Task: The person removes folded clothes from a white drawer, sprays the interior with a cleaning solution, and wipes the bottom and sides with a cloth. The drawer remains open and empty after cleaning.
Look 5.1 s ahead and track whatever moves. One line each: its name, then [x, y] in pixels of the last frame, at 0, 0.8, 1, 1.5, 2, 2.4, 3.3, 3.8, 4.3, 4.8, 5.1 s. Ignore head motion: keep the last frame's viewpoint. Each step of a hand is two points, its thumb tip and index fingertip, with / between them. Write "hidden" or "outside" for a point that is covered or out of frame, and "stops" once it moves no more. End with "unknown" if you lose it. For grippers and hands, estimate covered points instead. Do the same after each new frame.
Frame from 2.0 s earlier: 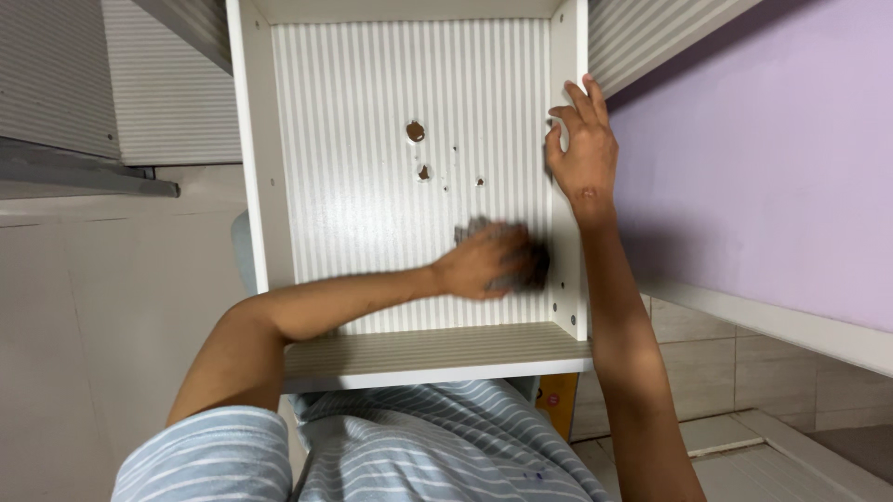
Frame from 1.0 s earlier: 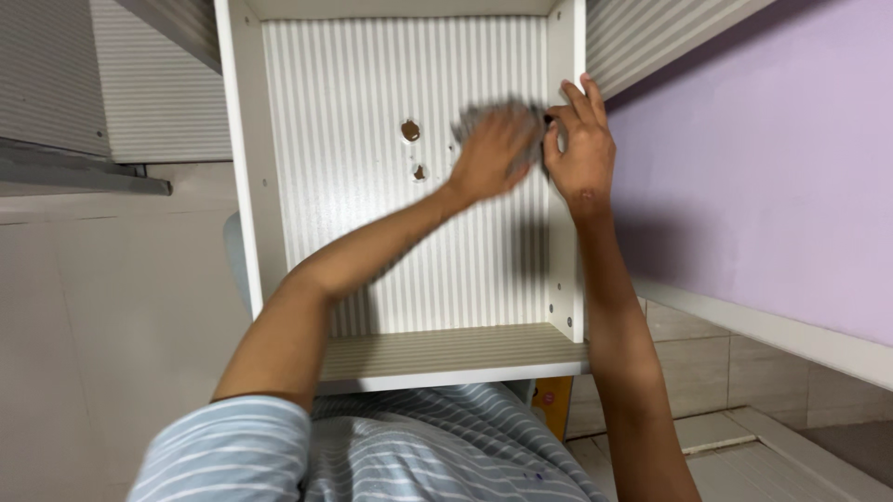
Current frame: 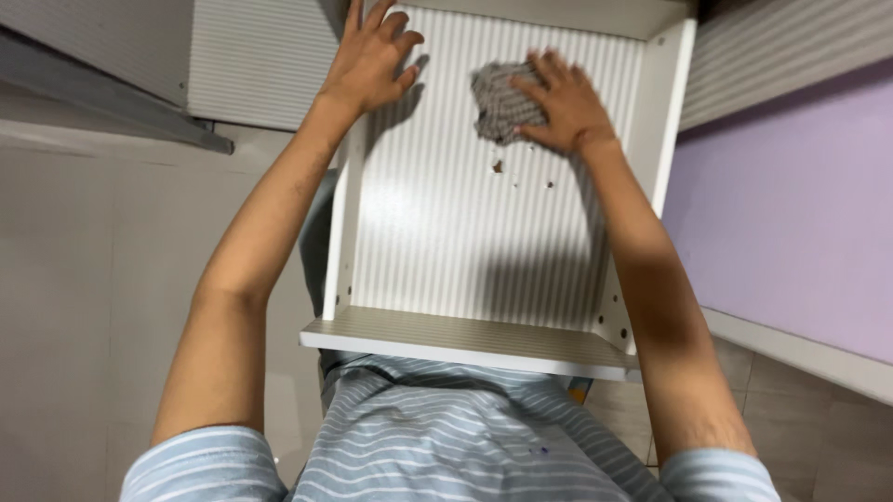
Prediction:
grey checked cloth: [508, 100] [424, 195] [374, 236] [362, 278] [491, 151] [395, 284] [415, 249] [398, 138] [440, 153] [382, 237] [386, 243]
left hand: [413, 71]/[415, 41] [401, 74]/[394, 51] [393, 70]/[384, 53] [393, 70]/[384, 54] [395, 68]/[385, 54] [398, 71]/[390, 58] [389, 71]/[387, 40] [369, 69]/[381, 21] [366, 60]/[379, 15] stops
right hand: [517, 130]/[513, 80] [421, 216]/[405, 190] [377, 268]/[346, 247] [382, 307]/[350, 289] [477, 165]/[485, 123] [399, 294]/[379, 273] [410, 259]/[401, 247] [379, 136]/[383, 99] [426, 161]/[426, 136] [383, 245]/[378, 214] [396, 257]/[376, 230]

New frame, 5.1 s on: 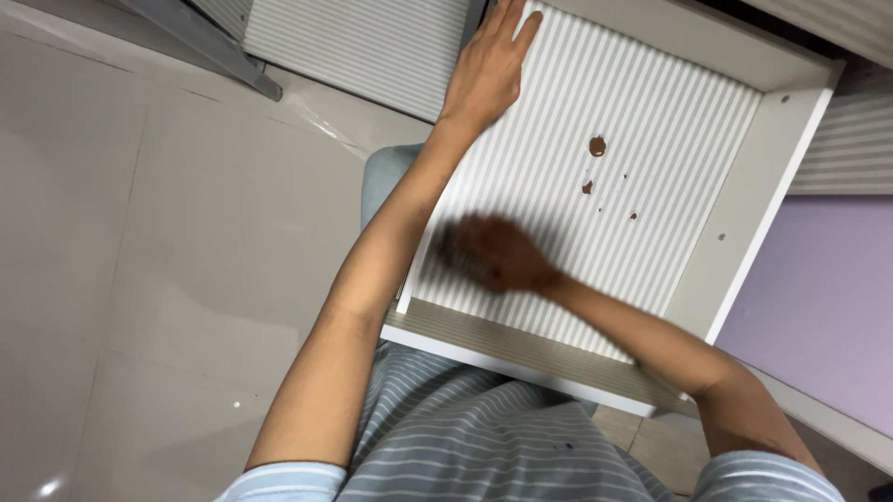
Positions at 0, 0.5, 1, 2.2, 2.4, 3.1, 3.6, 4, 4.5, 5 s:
grey checked cloth: [465, 248] [461, 210] [595, 164] [662, 138] [532, 136] [738, 105] [694, 99] [707, 98] [736, 96] [546, 69]
right hand: [471, 265]/[457, 234] [457, 222]/[456, 187] [585, 178]/[612, 146] [656, 134]/[695, 120] [529, 144]/[551, 113] [734, 114]/[773, 88] [687, 118]/[714, 87] [702, 111]/[730, 85] [725, 101]/[772, 79] [501, 81]/[523, 40]

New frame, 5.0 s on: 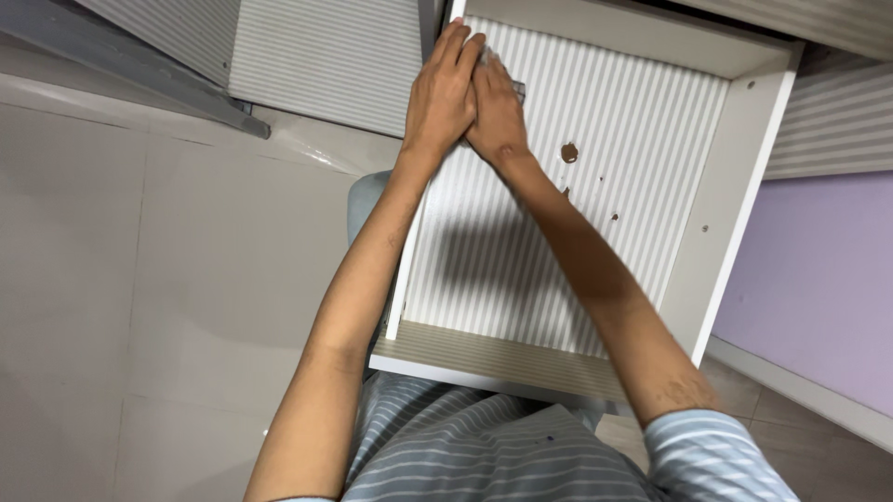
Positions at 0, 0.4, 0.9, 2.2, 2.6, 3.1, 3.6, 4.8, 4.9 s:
grey checked cloth: [502, 81] [506, 44] [463, 174] [487, 247] [506, 170] [535, 219] [559, 95] [473, 157] [458, 194]
right hand: [461, 98]/[476, 56] [501, 67]/[496, 20] [450, 181]/[451, 151] [485, 255]/[479, 253] [494, 197]/[489, 164] [530, 234]/[520, 223] [538, 110]/[558, 72] [458, 176]/[457, 135] [450, 222]/[444, 182]

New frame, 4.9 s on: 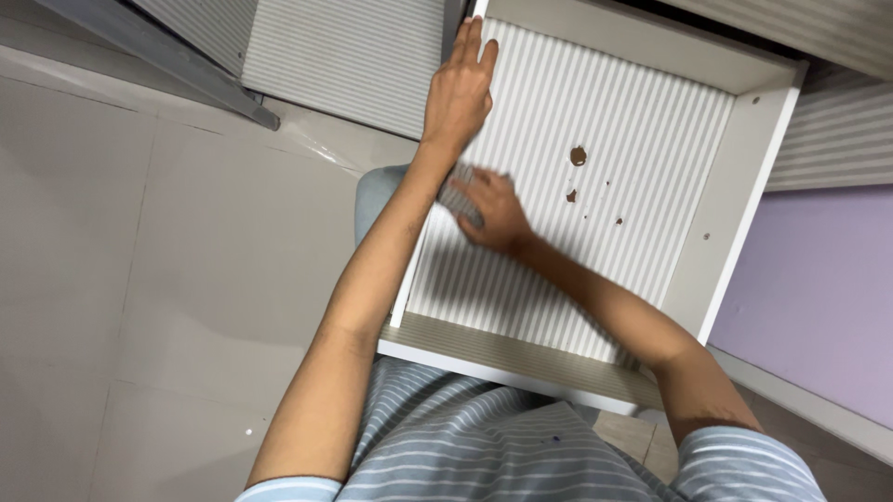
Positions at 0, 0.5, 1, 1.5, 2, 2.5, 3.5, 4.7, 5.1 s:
grey checked cloth: [467, 192] [493, 215] [459, 294] [491, 217] [480, 287] [582, 151] [601, 133] [594, 91] [582, 142]
right hand: [458, 220]/[454, 180] [488, 229]/[489, 197] [468, 316]/[446, 299] [481, 233]/[476, 207] [483, 301]/[463, 290] [569, 164]/[583, 138] [592, 141]/[616, 110] [579, 93]/[608, 68] [574, 161]/[580, 125]

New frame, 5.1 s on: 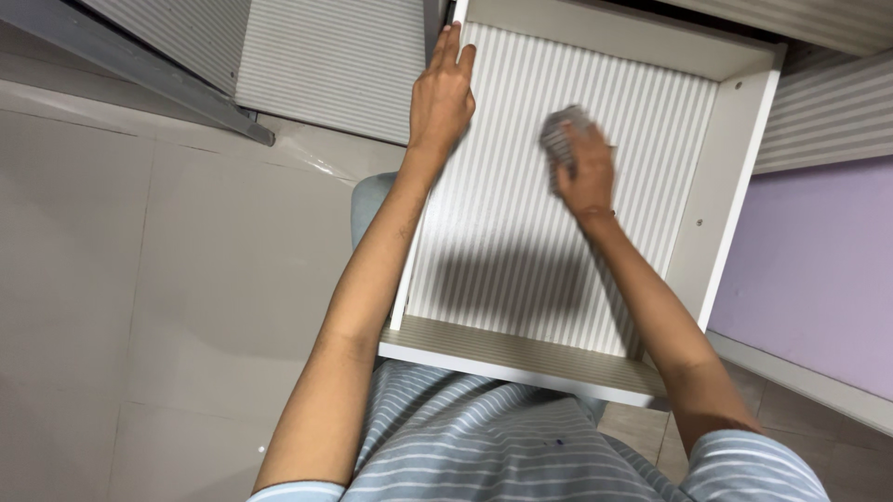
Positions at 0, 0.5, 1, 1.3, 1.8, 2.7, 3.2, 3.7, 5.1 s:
grey checked cloth: [568, 139] [677, 97] [667, 109] [663, 83] [481, 196] [457, 236] [647, 129] [450, 258] [532, 200]
right hand: [561, 159]/[565, 123] [661, 103]/[705, 72] [654, 129]/[685, 96] [652, 85]/[691, 67] [482, 211]/[490, 170] [452, 248]/[449, 214] [636, 137]/[664, 106] [446, 272]/[440, 233] [526, 219]/[519, 191]

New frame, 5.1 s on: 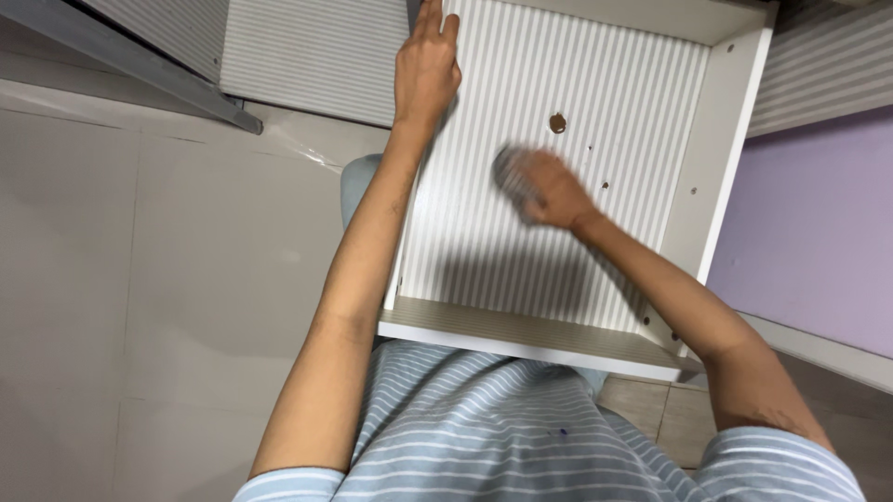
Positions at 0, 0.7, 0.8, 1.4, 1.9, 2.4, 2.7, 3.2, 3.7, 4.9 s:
grey checked cloth: [519, 179] [563, 192] [574, 228] [578, 104] [597, 192] [618, 297] [618, 199] [565, 292] [595, 132] [620, 268]
left hand: [433, 50]/[446, 28] [569, 218]/[573, 163] [571, 264]/[583, 205] [595, 127]/[600, 85] [605, 218]/[614, 198] [618, 317]/[638, 300] [619, 216]/[638, 198] [570, 309]/[579, 294] [600, 155]/[611, 122] [623, 282]/[634, 262]
right hand: [514, 198]/[506, 170] [667, 133]/[686, 86] [675, 138]/[693, 94] [673, 142]/[694, 100] [678, 139]/[692, 102] [690, 140]/[703, 99] [692, 140]/[702, 101] [695, 136]/[707, 97] [691, 138]/[702, 101] [687, 137]/[695, 104]

